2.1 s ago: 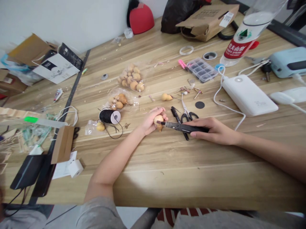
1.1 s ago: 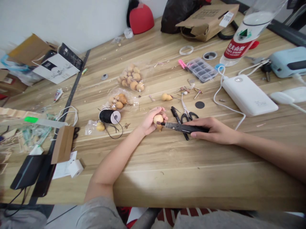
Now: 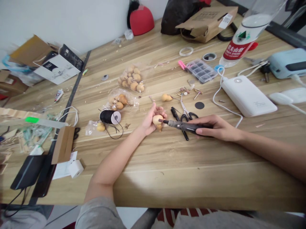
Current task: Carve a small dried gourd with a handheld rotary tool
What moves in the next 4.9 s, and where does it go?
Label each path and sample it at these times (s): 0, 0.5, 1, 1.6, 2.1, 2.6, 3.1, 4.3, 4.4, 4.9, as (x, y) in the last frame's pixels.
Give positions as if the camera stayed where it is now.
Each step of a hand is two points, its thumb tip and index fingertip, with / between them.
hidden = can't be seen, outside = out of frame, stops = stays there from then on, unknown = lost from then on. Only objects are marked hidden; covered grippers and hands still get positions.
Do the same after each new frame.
small dried gourd: (158, 122) (153, 119) (160, 116) stops
black handheld rotary tool: (186, 127) (191, 120) (190, 120) (187, 123) (187, 123) stops
left hand: (156, 101)/(162, 110) (142, 100)/(159, 108) (161, 108)/(163, 109) (158, 104)/(163, 110) (160, 106)/(163, 111) (160, 108)/(163, 111) (160, 106)/(163, 111) (156, 104)/(162, 111) stops
right hand: (194, 132)/(184, 126) (198, 124)/(190, 122) (197, 124)/(188, 122) (193, 127)/(184, 123) (192, 129)/(183, 123) stops

